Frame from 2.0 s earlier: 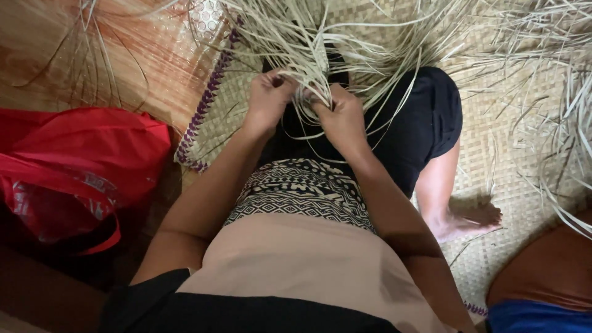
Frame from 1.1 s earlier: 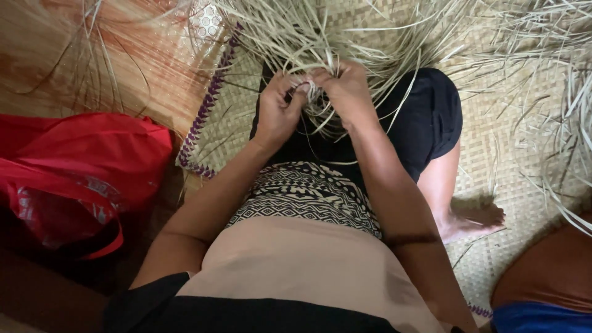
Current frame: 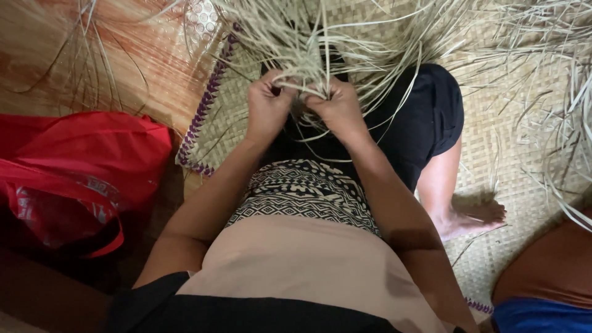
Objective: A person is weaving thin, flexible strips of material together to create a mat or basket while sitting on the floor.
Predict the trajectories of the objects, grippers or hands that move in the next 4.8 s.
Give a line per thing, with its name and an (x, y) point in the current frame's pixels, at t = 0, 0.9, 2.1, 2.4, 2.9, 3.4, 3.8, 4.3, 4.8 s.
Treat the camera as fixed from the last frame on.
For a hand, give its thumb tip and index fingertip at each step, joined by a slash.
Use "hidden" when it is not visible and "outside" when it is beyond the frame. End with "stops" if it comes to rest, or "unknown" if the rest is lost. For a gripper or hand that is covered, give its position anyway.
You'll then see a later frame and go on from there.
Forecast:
left hand: (297, 80)/(297, 86) (294, 79)/(298, 82) (303, 92)/(304, 85) (303, 84)/(304, 83) (303, 84)/(305, 77) (301, 82)/(305, 72) (296, 84)/(297, 85) (299, 75)/(302, 81) (298, 82)/(300, 86)
right hand: (309, 99)/(307, 93) (317, 101)/(312, 98) (321, 73)/(323, 49) (310, 79)/(306, 71) (312, 70)/(310, 68) (307, 87)/(308, 80) (307, 97)/(306, 91) (317, 98)/(318, 98) (319, 104)/(315, 105)

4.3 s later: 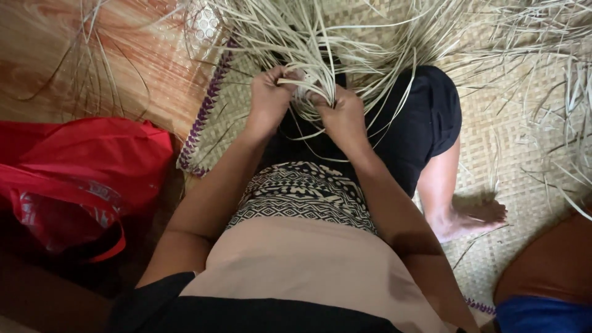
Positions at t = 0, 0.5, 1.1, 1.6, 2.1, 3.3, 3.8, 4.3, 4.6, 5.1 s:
left hand: (297, 75)/(300, 80) (296, 82)/(298, 86) (301, 82)/(303, 81) (302, 78)/(306, 82) (305, 86)/(305, 79) (300, 77)/(305, 76) (304, 85)/(305, 83) (304, 80)/(308, 79) (308, 87)/(306, 81) (307, 87)/(310, 71)
right hand: (315, 98)/(316, 98) (317, 103)/(314, 104) (314, 104)/(311, 112) (315, 90)/(320, 84) (321, 76)/(317, 61) (314, 98)/(311, 97) (326, 94)/(323, 90) (312, 100)/(318, 99) (316, 73)/(313, 66) (318, 78)/(311, 61)

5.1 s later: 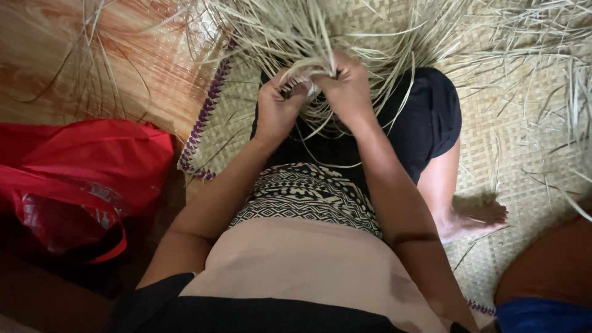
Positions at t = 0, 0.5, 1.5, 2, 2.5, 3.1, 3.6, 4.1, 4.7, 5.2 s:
partly woven straw piece with long loose strips: (311, 72) (312, 73) (317, 71) (317, 72) (320, 73) (324, 67) (313, 77) stops
left hand: (307, 88)/(310, 72) (301, 84)/(305, 86) (306, 80)/(311, 80) (319, 90)/(318, 72) (306, 88)/(310, 81) (313, 76)/(316, 72) (265, 28)/(265, 25) outside (299, 90)/(290, 88) (311, 82)/(303, 75)
right hand: (318, 79)/(311, 63) (311, 97)/(313, 93) (321, 96)/(325, 91) (316, 76)/(317, 57) (320, 99)/(325, 68) (304, 119)/(314, 75) (331, 110)/(329, 123) (320, 118)/(321, 115) (318, 117)/(318, 111) (317, 113)/(319, 91)

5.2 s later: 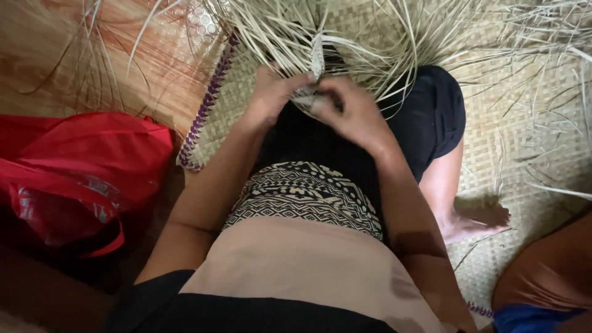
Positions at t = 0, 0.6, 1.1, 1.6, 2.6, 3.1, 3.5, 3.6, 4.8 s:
partly woven straw piece with long loose strips: (314, 70) (311, 69) (309, 68) (317, 66) (322, 70) (334, 65) (324, 60) (323, 62) (308, 81)
left hand: (314, 78)/(306, 71) (308, 71)/(307, 62) (308, 70)/(308, 65) (312, 69)/(313, 67) (321, 71)/(323, 63) (317, 81)/(305, 64) (315, 75)/(318, 77) (313, 75)/(317, 77) (295, 86)/(290, 92)
right hand: (320, 110)/(322, 87) (310, 70)/(308, 54) (308, 64)/(312, 58) outside (323, 59)/(320, 52) (246, 96)/(250, 105) (293, 91)/(296, 76) (307, 80)/(304, 66) (314, 77)/(310, 72)

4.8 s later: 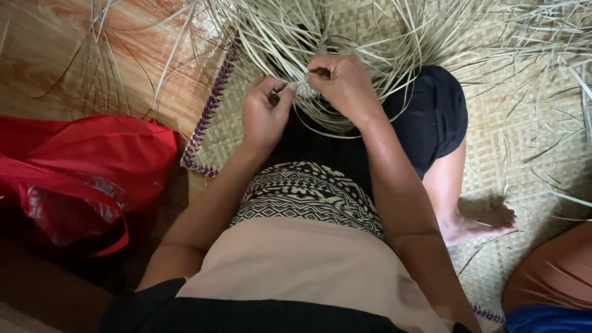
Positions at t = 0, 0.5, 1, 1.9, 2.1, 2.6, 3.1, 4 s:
left hand: (293, 86)/(288, 93) (292, 89)/(292, 90) (287, 89)/(290, 86) (287, 89)/(290, 92) (290, 92)/(291, 93) (287, 85)/(292, 83) (290, 85)/(293, 82) (297, 87)/(299, 83)
right hand: (312, 77)/(307, 72) (315, 80)/(310, 76) (307, 75)/(300, 64) (287, 78)/(284, 71) (288, 75)/(285, 71) (296, 95)/(296, 93) (320, 76)/(323, 72) (306, 88)/(304, 87)

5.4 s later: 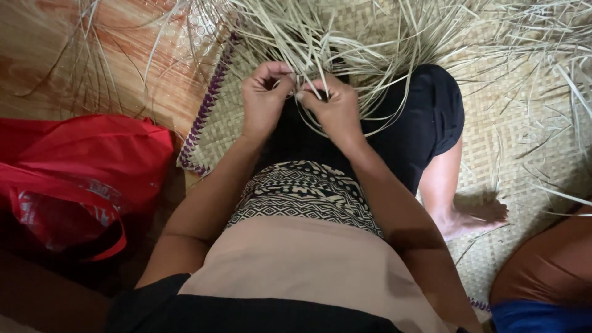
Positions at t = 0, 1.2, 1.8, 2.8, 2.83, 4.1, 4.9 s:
left hand: (290, 81)/(292, 72) (300, 87)/(301, 89) (299, 85)/(299, 83) (297, 78)/(295, 78) (297, 78)/(295, 79) (300, 79)/(300, 89) (302, 85)/(304, 82)
right hand: (303, 96)/(303, 92) (310, 102)/(309, 100) (317, 72)/(312, 61) (304, 97)/(308, 94) (304, 96)/(308, 94) (311, 96)/(308, 98) (322, 73)/(318, 63)

